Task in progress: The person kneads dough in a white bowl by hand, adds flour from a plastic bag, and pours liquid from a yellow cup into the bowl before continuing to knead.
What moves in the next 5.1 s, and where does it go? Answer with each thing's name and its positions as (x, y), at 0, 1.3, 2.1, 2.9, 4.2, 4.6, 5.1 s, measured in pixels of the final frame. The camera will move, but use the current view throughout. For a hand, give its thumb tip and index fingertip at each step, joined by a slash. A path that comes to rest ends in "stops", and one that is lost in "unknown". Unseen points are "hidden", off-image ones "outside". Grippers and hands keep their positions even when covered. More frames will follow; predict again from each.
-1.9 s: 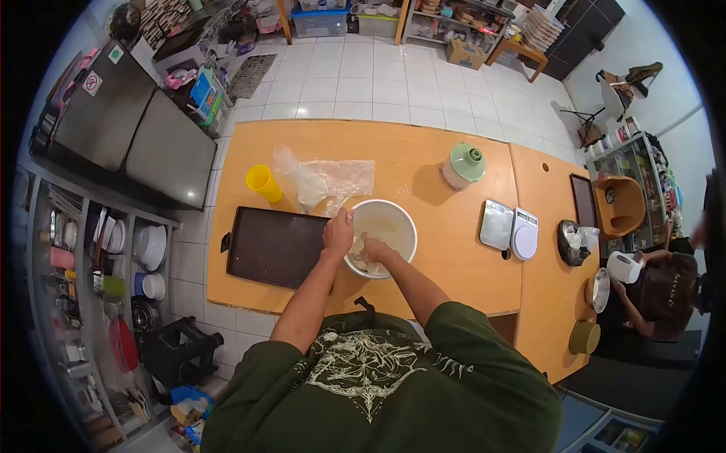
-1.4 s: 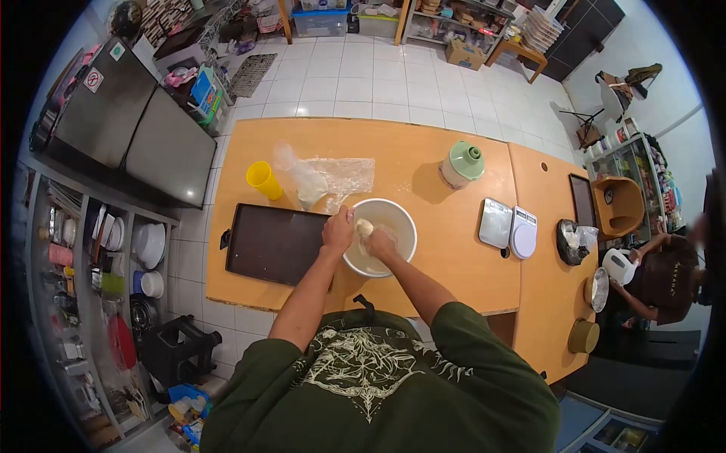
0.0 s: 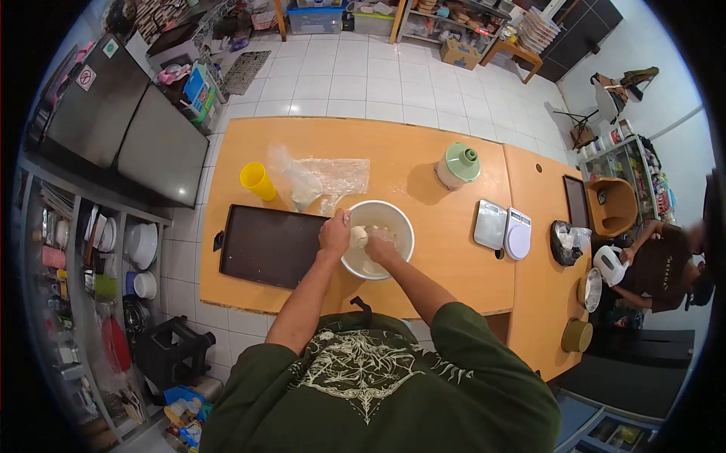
lump of pale dough: (362, 238) (360, 243) (367, 242) (362, 243) (361, 253) (360, 252) (357, 240)
right hand: (366, 244)/(367, 227) (348, 246)/(358, 225) (366, 255)/(367, 232) (355, 245)/(360, 233) (345, 231)/(349, 227) (368, 260)/(369, 253) (352, 240)/(358, 236)

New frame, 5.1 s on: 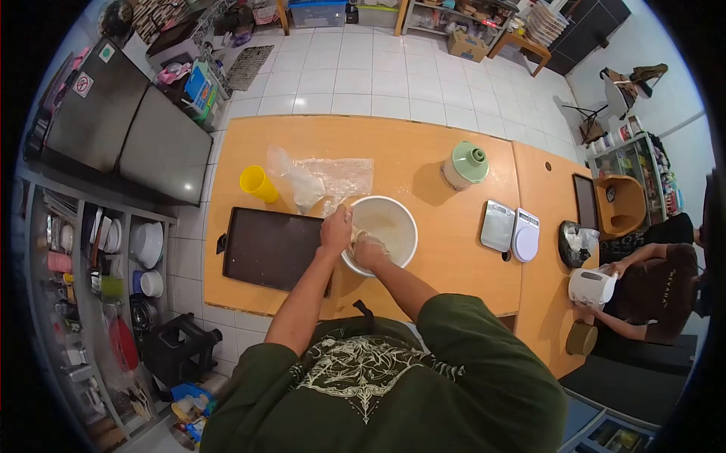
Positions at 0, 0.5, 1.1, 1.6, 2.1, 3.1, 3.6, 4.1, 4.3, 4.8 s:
lump of pale dough: (361, 242) (367, 253) (374, 256) (366, 247) (369, 247) (365, 247) (371, 238) (369, 239) (374, 239) (362, 251)
right hand: (356, 243)/(361, 239) (360, 231)/(360, 225) (384, 262)/(382, 258) (360, 246)/(363, 243) (375, 233)/(378, 230) (369, 250)/(368, 245) (365, 233)/(367, 227) (373, 230)/(377, 226) (366, 236)/(371, 232) (359, 256)/(365, 255)

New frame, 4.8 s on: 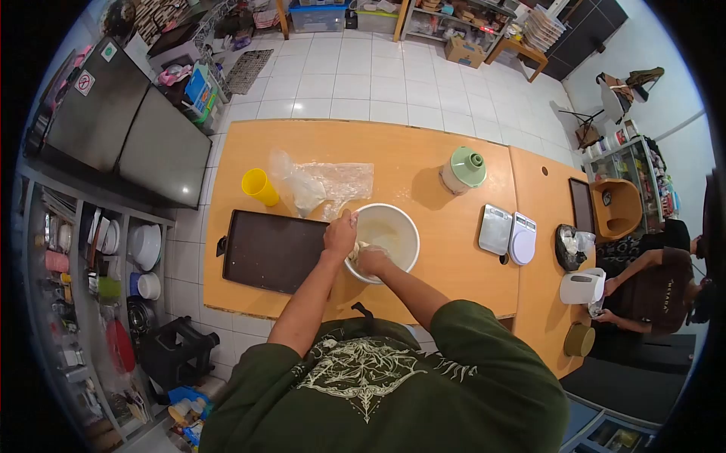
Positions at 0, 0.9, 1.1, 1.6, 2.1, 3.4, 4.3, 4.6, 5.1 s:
lump of pale dough: (362, 254) (366, 252) (361, 252) (362, 250) (379, 241) (368, 253) (365, 251) (365, 247) (376, 241)
right hand: (360, 260)/(366, 258) (371, 252)/(372, 244) (361, 257)/(361, 244) (353, 251)/(358, 238) (372, 246)/(381, 237) (361, 261)/(362, 256) (366, 253)/(372, 233) (366, 253)/(368, 237) (376, 239)/(378, 217)

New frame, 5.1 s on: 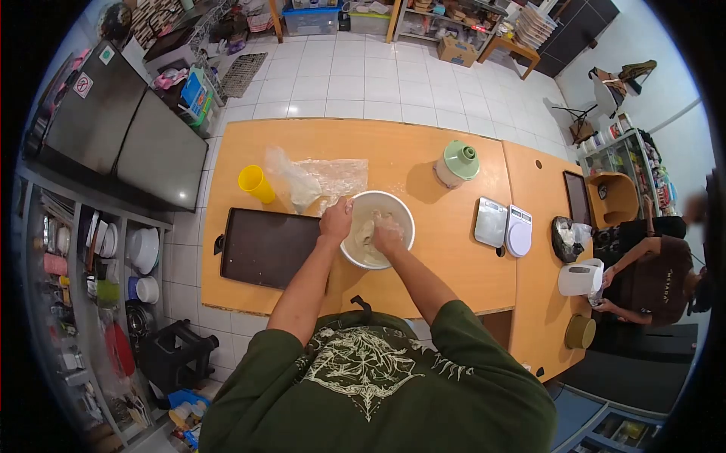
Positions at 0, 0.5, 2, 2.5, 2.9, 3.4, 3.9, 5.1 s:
lump of pale dough: (372, 234) (359, 244) (370, 242) (365, 239) (360, 239) (360, 241) (368, 241) (363, 240)
right hand: (371, 233)/(374, 211) (363, 249)/(355, 233) (360, 241)/(363, 234) (354, 231)/(360, 224) (350, 221)/(350, 208) (363, 242)/(366, 236) (351, 238)/(356, 242) (373, 245)/(377, 241)

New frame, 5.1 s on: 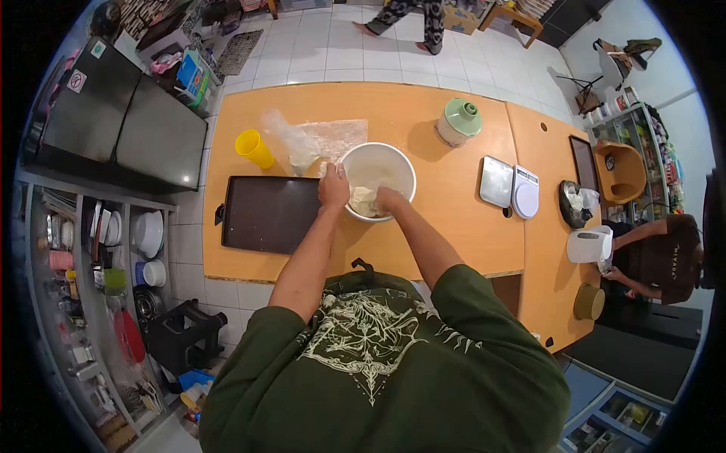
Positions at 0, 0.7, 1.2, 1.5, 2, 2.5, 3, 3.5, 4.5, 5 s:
right hand: (375, 204)/(379, 200) (384, 204)/(381, 187) (362, 221)/(366, 219) (357, 214)/(361, 208) (339, 206)/(347, 204) (368, 211)/(369, 205) (363, 208)/(369, 203) (368, 200)/(375, 179) (351, 210)/(352, 195) (371, 200)/(374, 179)

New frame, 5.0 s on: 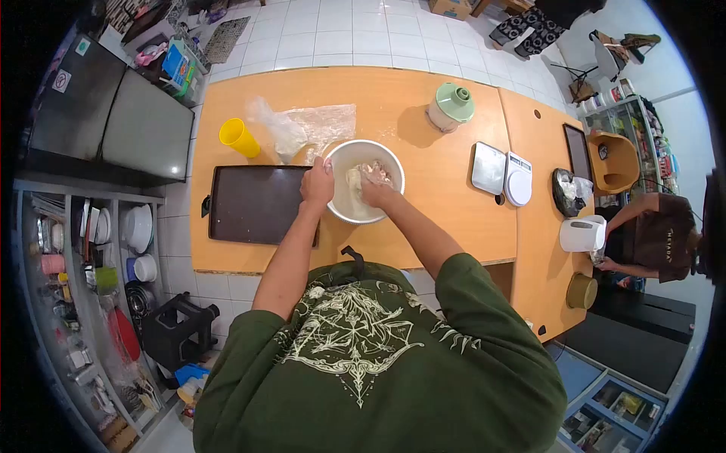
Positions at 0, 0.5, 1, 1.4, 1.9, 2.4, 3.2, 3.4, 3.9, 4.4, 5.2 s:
lump of pale dough: (361, 179) (349, 190) (347, 185) (349, 190) (353, 190) (348, 195) (353, 204) (352, 201) stops
right hand: (360, 187)/(362, 165) (360, 196)/(360, 192) (330, 191)/(333, 201) (335, 174)/(333, 191) (348, 191)/(349, 184) (343, 201)/(347, 199) (345, 198)/(346, 188) (355, 204)/(349, 195) (352, 208)/(352, 202) (354, 158)/(345, 164) (348, 215)/(354, 209)

